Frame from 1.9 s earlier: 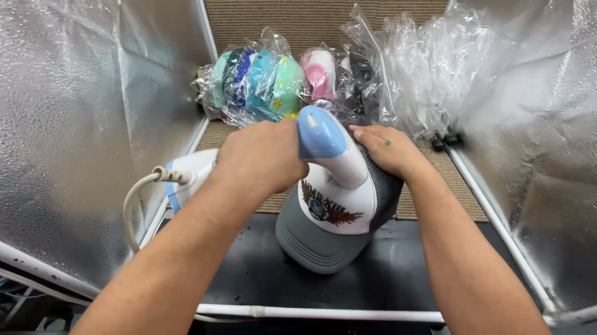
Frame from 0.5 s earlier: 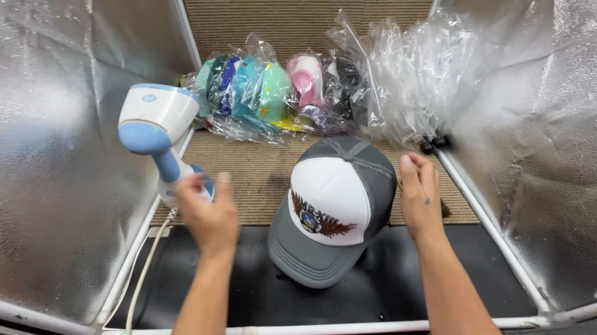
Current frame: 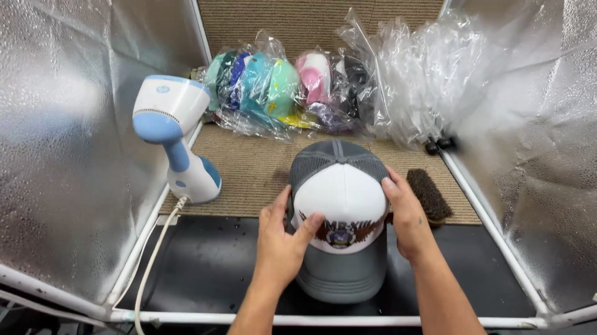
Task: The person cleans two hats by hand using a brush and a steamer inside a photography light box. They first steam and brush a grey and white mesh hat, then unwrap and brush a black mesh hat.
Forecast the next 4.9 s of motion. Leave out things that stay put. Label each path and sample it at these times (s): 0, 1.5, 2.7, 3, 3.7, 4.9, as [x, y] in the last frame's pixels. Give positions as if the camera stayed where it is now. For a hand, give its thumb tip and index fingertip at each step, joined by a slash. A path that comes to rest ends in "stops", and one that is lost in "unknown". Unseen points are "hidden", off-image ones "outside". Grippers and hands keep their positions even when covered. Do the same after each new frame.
wooden bristle brush: [429, 195] [401, 176] [337, 137] [389, 167] [405, 182] [371, 154]
left hand: [318, 217]/[286, 188] [354, 234]/[338, 205] [351, 233]/[338, 206] [352, 236]/[338, 208] [351, 235]/[340, 207] [348, 238]/[341, 210]
right hand: [386, 180]/[385, 164] [397, 162]/[405, 153] [338, 145]/[331, 129] [360, 155]/[376, 170] [414, 179]/[416, 160] [371, 152]/[365, 137]

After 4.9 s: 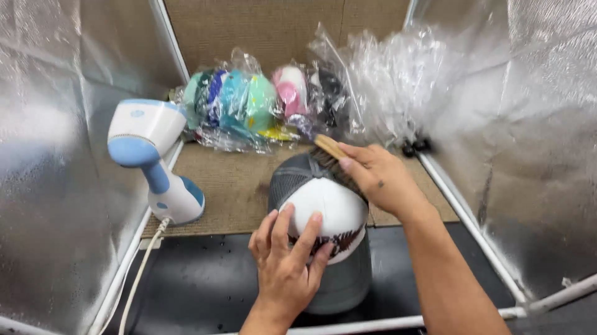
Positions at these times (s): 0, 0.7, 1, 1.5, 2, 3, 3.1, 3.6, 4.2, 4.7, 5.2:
grey and white mesh cap: [321, 228] [320, 228] [320, 230] [325, 243] [319, 237] [321, 234] [319, 233] [321, 233] [321, 235] [319, 233] [319, 238]
wooden bristle brush: [340, 164] [373, 195] [361, 181] [346, 198] [283, 154] [262, 198] [257, 214] [258, 204] [263, 211] [261, 205] [263, 195]
left hand: [329, 246]/[320, 219] [327, 243]/[319, 217] [329, 244]/[319, 217] [353, 224]/[343, 173] [296, 158]/[289, 145] [268, 196]/[258, 187] [259, 213]/[251, 207] [258, 211]/[240, 190] [267, 216]/[253, 200] [265, 212]/[252, 198] [272, 185]/[268, 191]
right hand: [345, 161]/[340, 147] [381, 210]/[379, 185] [355, 169]/[367, 188] [346, 215]/[347, 187] [327, 211]/[340, 189] [337, 209]/[345, 184] [337, 208]/[345, 184] [339, 208]/[346, 185] [339, 209]/[345, 186] [337, 208]/[344, 185] [337, 213]/[343, 188]

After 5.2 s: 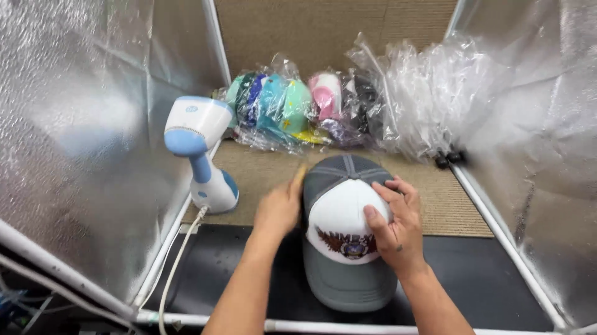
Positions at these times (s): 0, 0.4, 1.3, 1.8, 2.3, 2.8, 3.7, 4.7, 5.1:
wooden bristle brush: [297, 186] [315, 159] [344, 155] [304, 164] [303, 144] [302, 171] [353, 271] [295, 243] [285, 188]
left hand: [306, 177]/[301, 183] [322, 161]/[313, 155] [344, 160]/[339, 150] [325, 159]/[316, 163] [302, 153]/[296, 143] [308, 187]/[296, 168] [344, 275]/[351, 252] [285, 244]/[291, 224] [271, 202]/[272, 174]
right hand: [368, 208]/[376, 185] [370, 206]/[379, 182] [370, 208]/[375, 185] [369, 207]/[373, 185] [385, 182]/[376, 179] [334, 152]/[328, 150] stops

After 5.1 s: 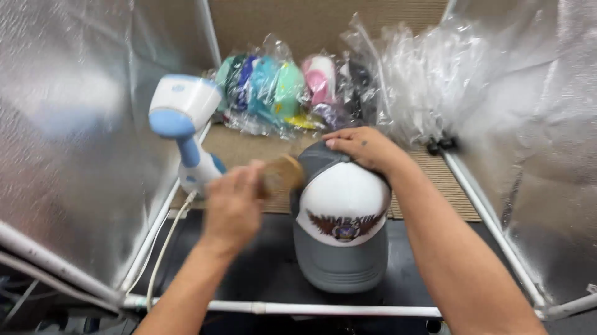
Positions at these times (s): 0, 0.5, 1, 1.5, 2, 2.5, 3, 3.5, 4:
grey and white mesh cap: [341, 213] [342, 214] [339, 215] [342, 211] [343, 210] [341, 211] [347, 204] stops
wooden bristle brush: [275, 178] [336, 163] [338, 177] [392, 175] [416, 223] [398, 219] [456, 204] [476, 193] [476, 193]
left hand: [261, 193]/[261, 164] [333, 194]/[335, 150] [324, 148]/[323, 142] [320, 151]/[321, 149] [320, 154]/[322, 146] [320, 154]/[321, 146] [318, 149]/[320, 142] [304, 156]/[281, 161] [309, 158]/[280, 160]
right hand: [327, 144]/[323, 140] [346, 204]/[357, 180] [344, 217]/[347, 188] [385, 198]/[397, 179] [421, 249]/[430, 233] [398, 254]/[410, 233] [456, 203]/[454, 206] [404, 166]/[407, 164] [372, 161]/[385, 154]

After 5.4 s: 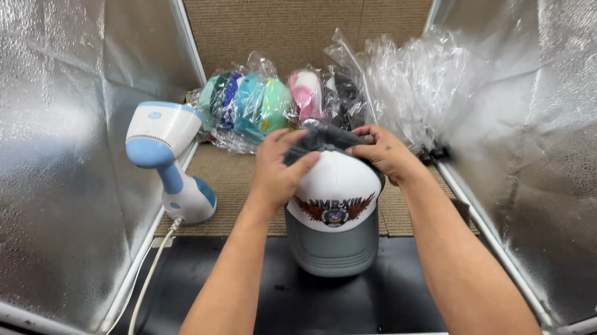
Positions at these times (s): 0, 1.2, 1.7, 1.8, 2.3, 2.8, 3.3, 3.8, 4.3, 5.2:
grey and white mesh cap: [333, 198] [351, 258] [352, 267] [360, 266] [358, 293] [352, 316] [260, 306] outside outside outside
left hand: [319, 157]/[305, 133] [322, 182]/[320, 175] [295, 194]/[293, 182] [285, 230]/[272, 211] [290, 260]/[293, 257] [298, 264]/[295, 253] outside outside outside outside
right hand: [346, 154]/[351, 135] [415, 200]/[388, 185] [412, 294]/[361, 278] [400, 304]/[354, 284] [417, 273]/[388, 244] [399, 273]/[375, 243] [337, 249]/[326, 231] outside outside outside

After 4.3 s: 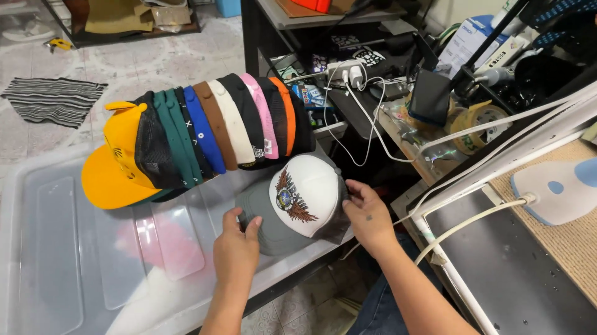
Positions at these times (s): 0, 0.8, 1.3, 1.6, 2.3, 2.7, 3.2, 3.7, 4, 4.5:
left hand: [256, 220]/[240, 213] [173, 199]/[126, 173] [191, 230]/[175, 220] unknown
right hand: [346, 202]/[348, 184] [332, 224]/[347, 190] [344, 251]/[350, 210] [464, 296]/[431, 278] outside outside outside outside outside outside

